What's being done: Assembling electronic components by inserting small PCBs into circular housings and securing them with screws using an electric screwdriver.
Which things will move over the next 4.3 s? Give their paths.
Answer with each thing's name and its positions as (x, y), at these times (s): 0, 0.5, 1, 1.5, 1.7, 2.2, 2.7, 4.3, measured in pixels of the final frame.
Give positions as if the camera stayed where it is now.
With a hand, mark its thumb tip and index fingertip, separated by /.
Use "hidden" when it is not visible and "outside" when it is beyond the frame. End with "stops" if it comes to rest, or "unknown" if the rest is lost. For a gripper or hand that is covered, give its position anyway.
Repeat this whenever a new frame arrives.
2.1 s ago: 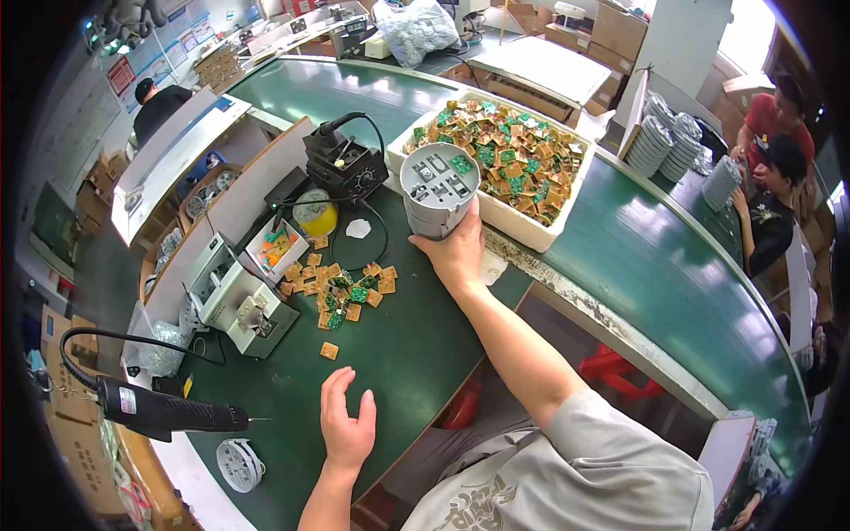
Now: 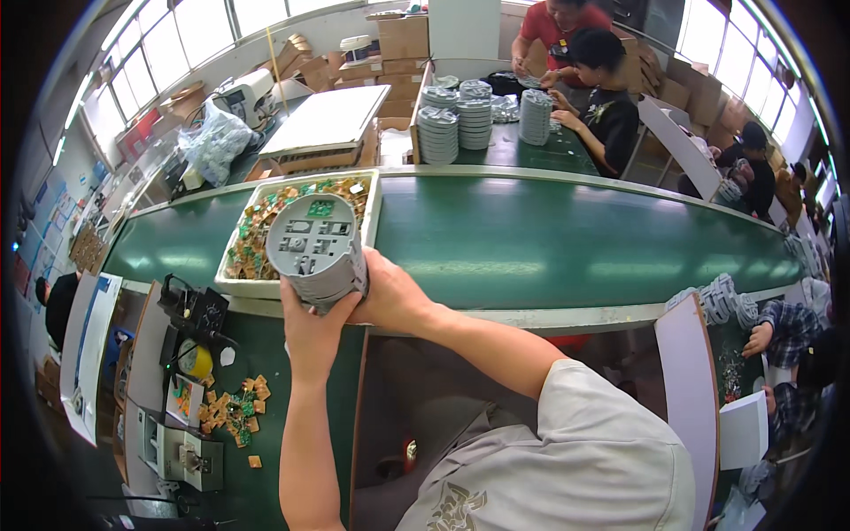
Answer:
stack of grey circular housings: (319, 250) (452, 191) (515, 146) (498, 144) (497, 144) (492, 143) (496, 142) (465, 147)
left hand: (353, 300)/(304, 264) (439, 250)/(384, 216) (285, 392)/(249, 369) (227, 474)/(203, 474) (224, 483)/(199, 487) (231, 484)/(208, 487) (241, 491)/(222, 495) outside
right hand: (347, 318)/(353, 257) (454, 239)/(470, 196) (502, 183)/(520, 158) (488, 171)/(505, 154) (487, 171)/(503, 153) (482, 171)/(491, 147) (486, 168)/(492, 141) (456, 159)/(452, 130)

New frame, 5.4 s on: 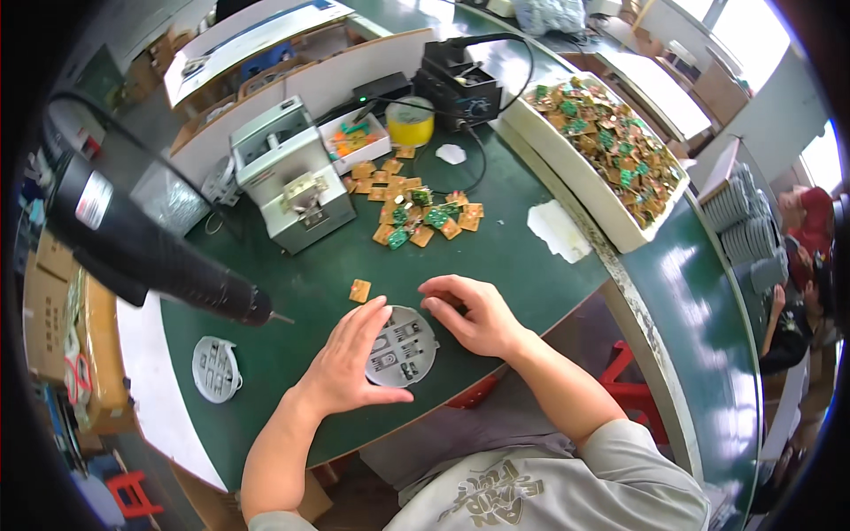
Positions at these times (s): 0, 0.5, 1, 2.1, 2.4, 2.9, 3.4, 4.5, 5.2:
grey circular housing: (397, 346) (399, 344) (398, 346) (397, 349) (403, 342) (401, 344) (405, 349) (397, 365) (397, 343)
small green and tan circuit board: (469, 222) (471, 219) (474, 229) (464, 313) (425, 318) (422, 322) (426, 325) hidden (411, 325)
black electric screwdriver: (146, 250) (146, 250) (146, 250) (146, 250) (146, 250) (146, 250) (146, 250) (146, 250) (315, 123)
left hand: (409, 395)/(393, 311) (410, 396)/(381, 304) (408, 398)/(382, 310) (396, 387)/(387, 315) (407, 385)/(382, 308) (412, 383)/(387, 309) (410, 387)/(390, 313) (401, 394)/(393, 323) (421, 379)/(391, 308)
right hand: (436, 304)/(427, 293) (476, 236)/(481, 217) (472, 235)/(478, 223) (466, 330)/(456, 300) (442, 331)/(417, 306) (444, 329)/(412, 317) (446, 331)/(415, 320) (185, 362)/(168, 225) (341, 62)/(271, 133)

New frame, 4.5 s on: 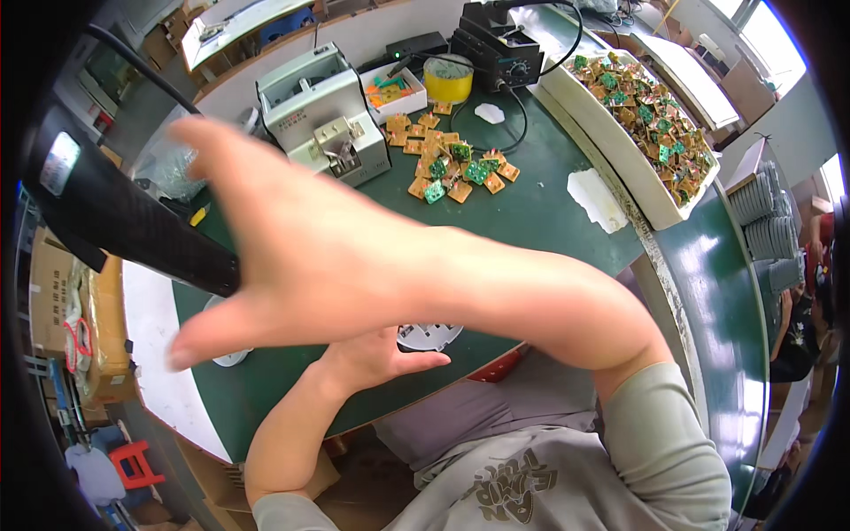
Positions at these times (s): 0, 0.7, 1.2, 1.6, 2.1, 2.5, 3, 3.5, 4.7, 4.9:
grey circular housing: (428, 331) (426, 307) (426, 304) (426, 303) (425, 303) (426, 302) (427, 302) (423, 304) (468, 303) (575, 195)
small green and tan circuit board: hidden (459, 284) (461, 283) (458, 282) (454, 283) (454, 284) (453, 285) (449, 284) (488, 273) (589, 184)
black electric screwdriver: (120, 219) (348, 41) (319, 45) (304, 76) (381, 181) (421, 185) (459, 190) (490, 188) (105, 272) (105, 272)
left hand: (428, 362)/(426, 285) (453, 346)/(427, 267) (451, 345)/(426, 265) (449, 348)/(425, 270) (444, 349)/(422, 269) unknown
right hand: (191, 318)/(184, 154) outside/(320, 53) (330, 7)/(301, 35) (294, 23)/(283, 61) (660, 198)/(437, 157) unknown

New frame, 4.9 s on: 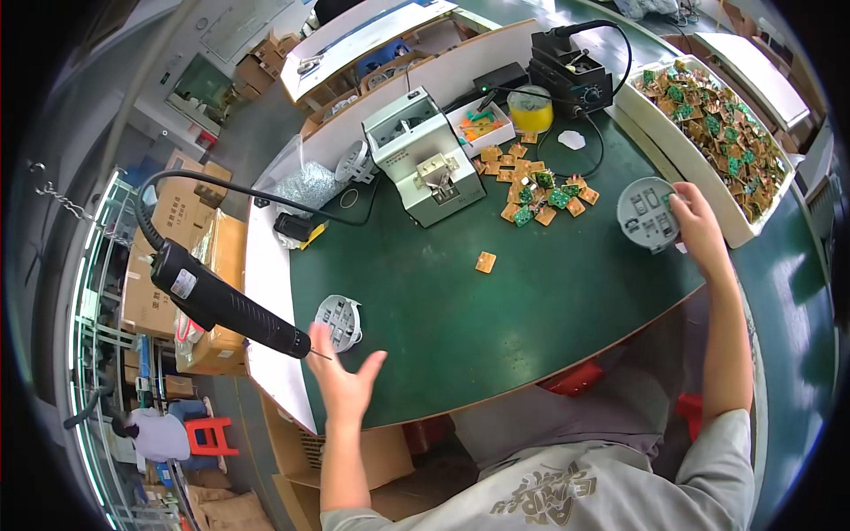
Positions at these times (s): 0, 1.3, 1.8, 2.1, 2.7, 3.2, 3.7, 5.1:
grey circular housing: (337, 323) (499, 319) (493, 325) (493, 321) (493, 323) (494, 322) (493, 321) (481, 336)
small green and tan circuit board: (486, 263) (486, 263) (486, 263) (489, 257) (525, 259) (519, 308) (519, 314) hidden
left hand: (383, 352)/(333, 322) (487, 367)/(486, 282) (494, 378)/(486, 294) (496, 366)/(486, 286) (497, 365)/(492, 287) (500, 364)/(492, 286) (500, 363)/(491, 286) (446, 336)/(488, 293)
right hand: (672, 199)/(666, 190) (673, 196)/(678, 186) (607, 223)/(611, 196) (497, 266)/(490, 242) (534, 264)/(525, 247) (532, 323)/(515, 296) (535, 313)/(524, 287) (509, 313)/(501, 310)

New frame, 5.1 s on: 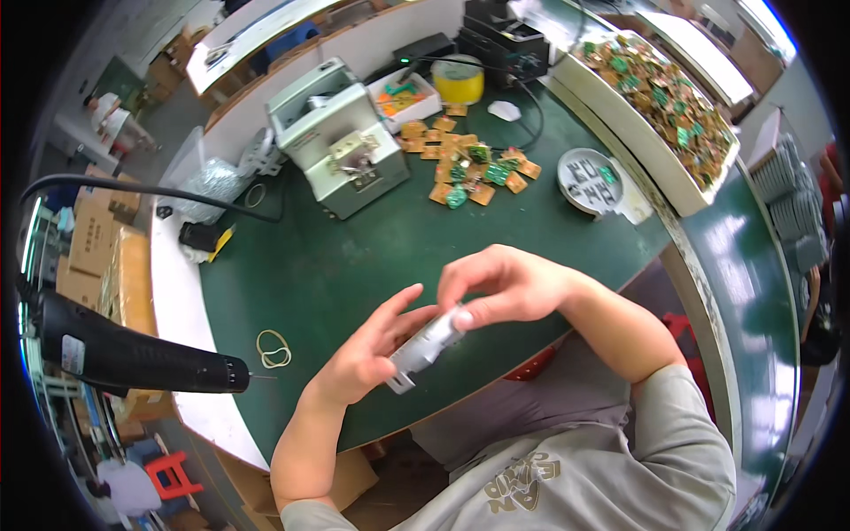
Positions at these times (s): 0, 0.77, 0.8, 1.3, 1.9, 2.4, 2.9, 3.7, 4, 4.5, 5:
grey circular housing: (425, 346) (418, 299) (417, 297) (415, 299) (420, 299) (410, 311) (410, 311) (411, 303) stops
black electric screwdriver: (133, 358) (257, 106) (256, 103) (301, 42) (332, 79) (354, 152) (361, 164) (420, 173) (423, 179) (428, 165) (442, 191)
left hand: (384, 355)/(422, 291) (430, 335)/(388, 252) (432, 335)/(391, 252) (432, 338)/(392, 257) (432, 337)/(395, 255) (413, 314)/(391, 277) (397, 313)/(397, 304) (446, 345)/(395, 266) (443, 342)/(395, 266) unknown
right hand: (454, 316)/(444, 313) (248, 156)/(248, 108) (265, 121)/(263, 94) (345, 32)/(302, 68) (352, 55)/(313, 113) (413, 184)/(320, 230) (442, 190)/(308, 232) (490, 227)/(382, 220) (466, 235)/(380, 227) (489, 219)/(382, 228) (477, 239)/(393, 243)

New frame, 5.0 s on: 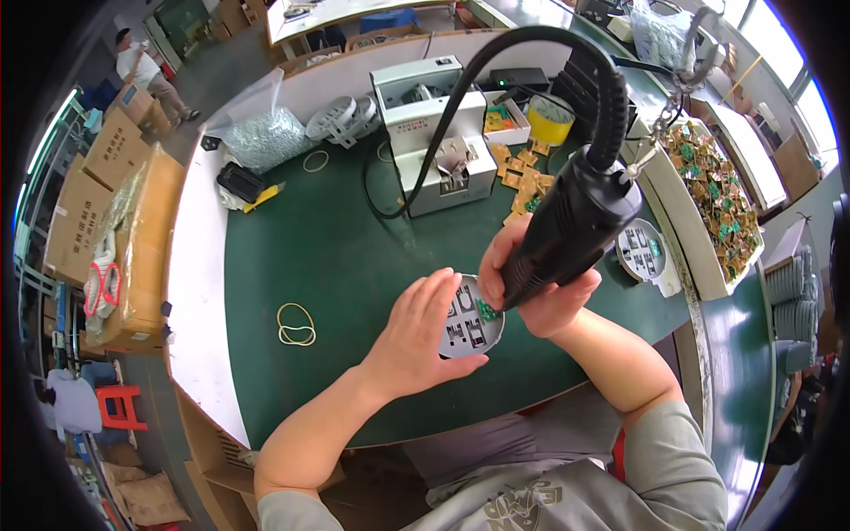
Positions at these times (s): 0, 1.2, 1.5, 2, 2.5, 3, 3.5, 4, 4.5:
grey circular housing: (465, 317) (485, 324) (604, 259) (636, 244) (640, 238) (644, 248) (644, 248) (644, 248) hidden
black electric screwdriver: (568, 228) (338, 107) stops
left hand: (476, 356)/(458, 277) (484, 361)/(480, 284) (480, 378)/(458, 294) (467, 348)/(462, 287) unknown
right hand: (600, 280)/(487, 257) (500, 318)/(495, 298) (633, 255)/(629, 234) (659, 227)/(650, 236) (619, 262)/(651, 220) (599, 318)/(602, 281) (549, 378)/(535, 389) (635, 289)/(610, 302) (622, 314)/(607, 326)

